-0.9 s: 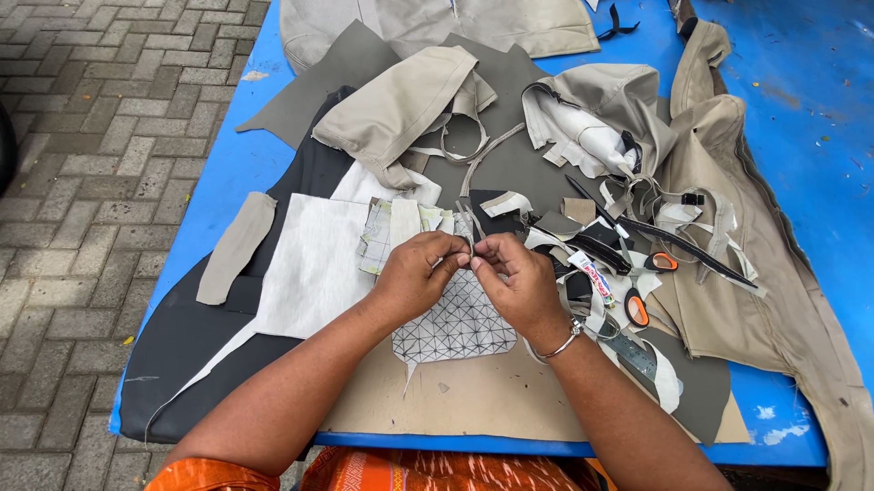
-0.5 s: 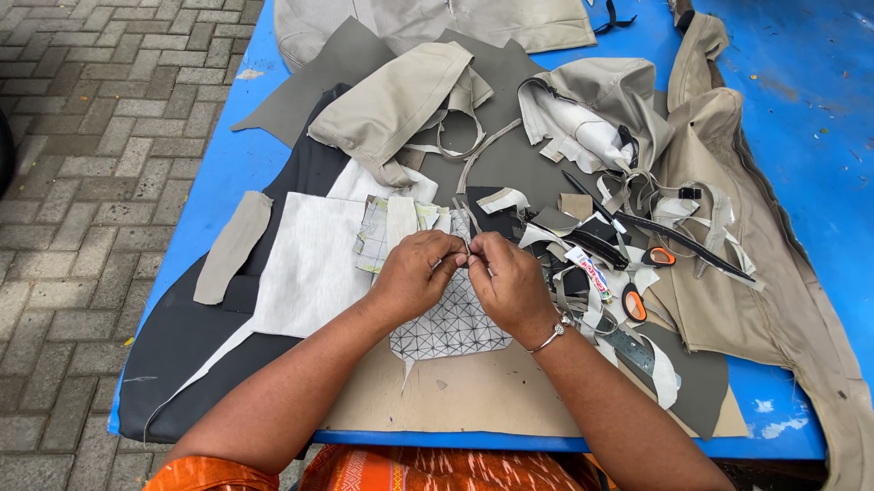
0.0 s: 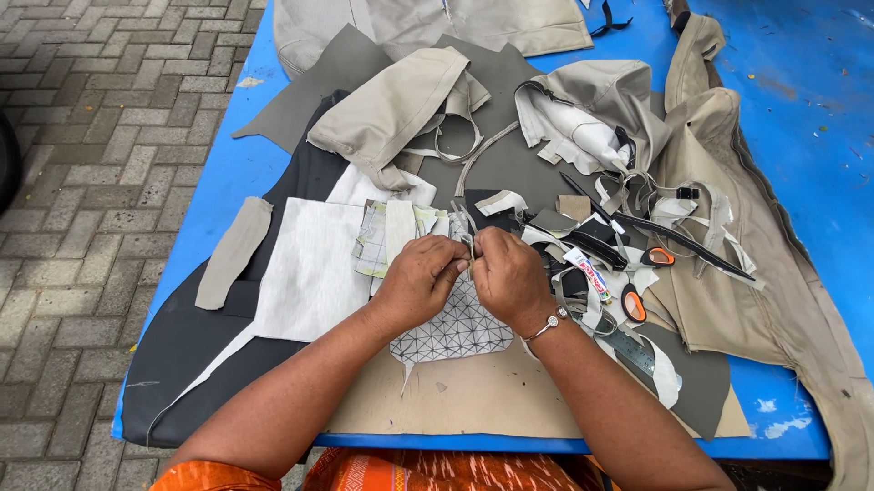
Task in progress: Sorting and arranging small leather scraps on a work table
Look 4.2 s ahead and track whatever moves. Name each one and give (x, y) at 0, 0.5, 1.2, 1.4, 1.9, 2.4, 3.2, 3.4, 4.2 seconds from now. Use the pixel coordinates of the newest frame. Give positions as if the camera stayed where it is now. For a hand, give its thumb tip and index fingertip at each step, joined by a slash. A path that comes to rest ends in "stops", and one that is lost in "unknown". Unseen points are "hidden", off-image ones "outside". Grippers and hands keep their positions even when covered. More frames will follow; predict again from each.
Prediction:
small beige leather scrap with a yellowish tip: (468, 244) (460, 245) (481, 254) (477, 256) (405, 238) hidden hidden hidden hidden
rectangular leather scrap with yellow glue stains: hidden hidden hidden hidden hidden (489, 228) (463, 242) (468, 250) (406, 239)
left hand: (467, 258)/(469, 261) (458, 249)/(459, 249) (462, 252)/(462, 235) (460, 269)/(469, 254) (396, 259)/(399, 247) (457, 249)/(454, 225) (457, 251)/(455, 228) (462, 259)/(460, 237) (394, 253)/(391, 234)
right hand: (482, 253)/(478, 253) (472, 251)/(465, 249) (504, 227)/(497, 227) (495, 230)/(483, 227) (501, 246)/(499, 224) (524, 221)/(515, 216) (481, 249)/(481, 214) (499, 230)/(487, 224) (545, 220)/(541, 207)

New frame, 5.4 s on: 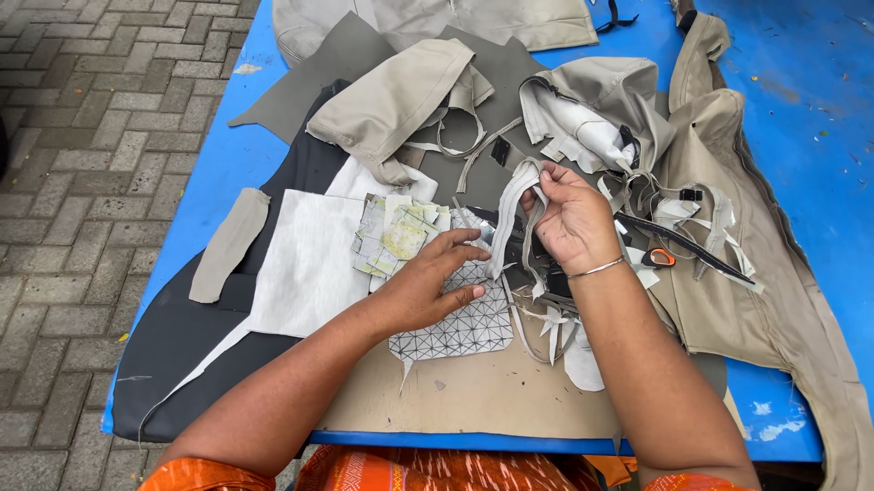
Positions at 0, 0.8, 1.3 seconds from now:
long zipper strip with pale leather edging: (516, 211) (481, 133) (481, 133)
left hand: (482, 287)/(489, 256) (471, 287)/(477, 263) (467, 283)/(471, 257)
right hand: (542, 173)/(541, 164) (480, 240)/(478, 234) (490, 257)/(495, 256)

